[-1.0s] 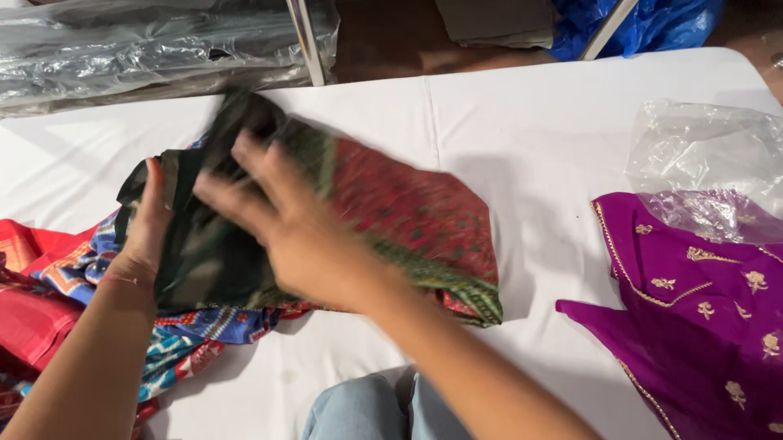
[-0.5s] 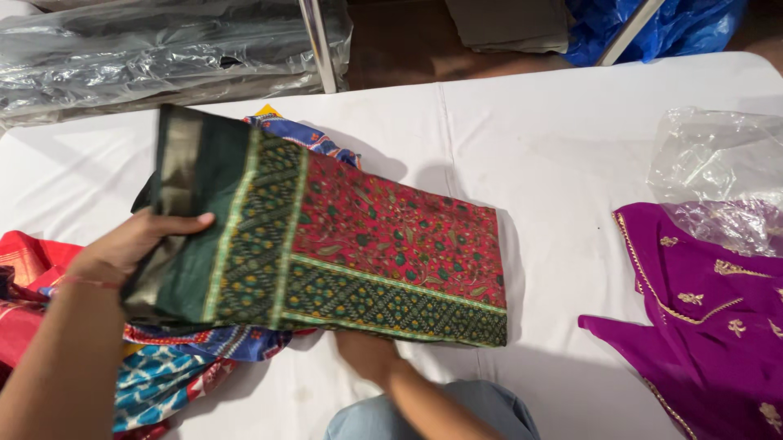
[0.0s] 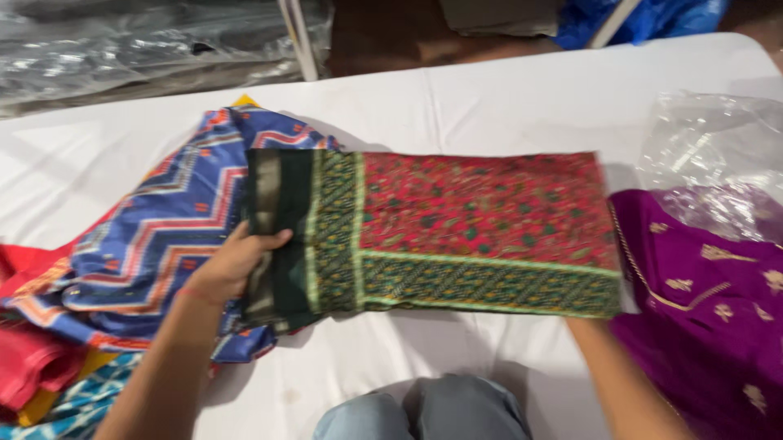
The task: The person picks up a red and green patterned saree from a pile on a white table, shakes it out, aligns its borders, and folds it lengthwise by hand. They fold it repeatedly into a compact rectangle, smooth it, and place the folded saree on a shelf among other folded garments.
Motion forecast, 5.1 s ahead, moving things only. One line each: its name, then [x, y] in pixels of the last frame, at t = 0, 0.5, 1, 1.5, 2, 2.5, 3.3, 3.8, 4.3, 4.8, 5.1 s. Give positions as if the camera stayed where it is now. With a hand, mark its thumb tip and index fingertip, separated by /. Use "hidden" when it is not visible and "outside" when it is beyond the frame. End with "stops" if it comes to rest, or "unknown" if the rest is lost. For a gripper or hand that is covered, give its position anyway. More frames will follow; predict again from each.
red and green patterned saree: [431, 235] [499, 259] [487, 265] [485, 265] [479, 259] [442, 34] [455, 244] [463, 244] [470, 248] outside hidden
left hand: [285, 235]/[293, 218] [360, 239]/[361, 225] [355, 233]/[332, 220] [467, 336]/[471, 347] [485, 269]/[479, 263] outside/[321, 9] [392, 231]/[367, 230] [407, 191]/[390, 199] [421, 200]/[427, 219] outside unknown
right hand: [567, 239]/[561, 225] [612, 298]/[614, 277] [569, 368]/[577, 356] [517, 210]/[520, 200] [484, 205]/[498, 204] outside [547, 264]/[539, 259] [519, 191]/[534, 197] [548, 201]/[513, 219] outside unknown

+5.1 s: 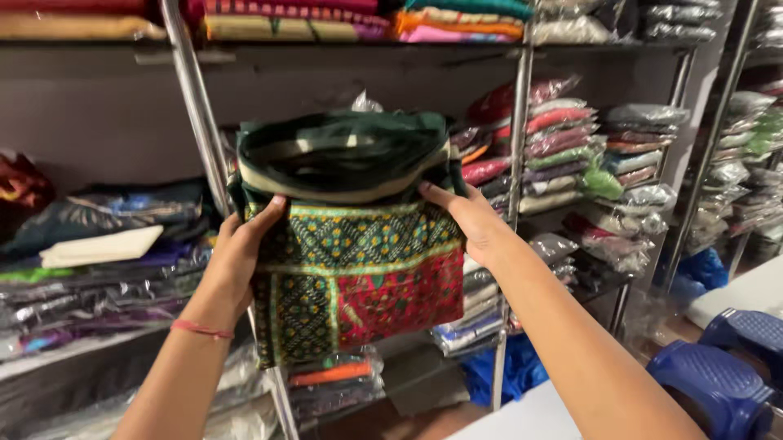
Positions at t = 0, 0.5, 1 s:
red and green patterned saree: [351, 238] [336, 191] [324, 19]
left hand: [277, 207]/[282, 212] [243, 156]/[240, 147] outside
right hand: [424, 187]/[419, 185] [425, 147]/[426, 147] outside

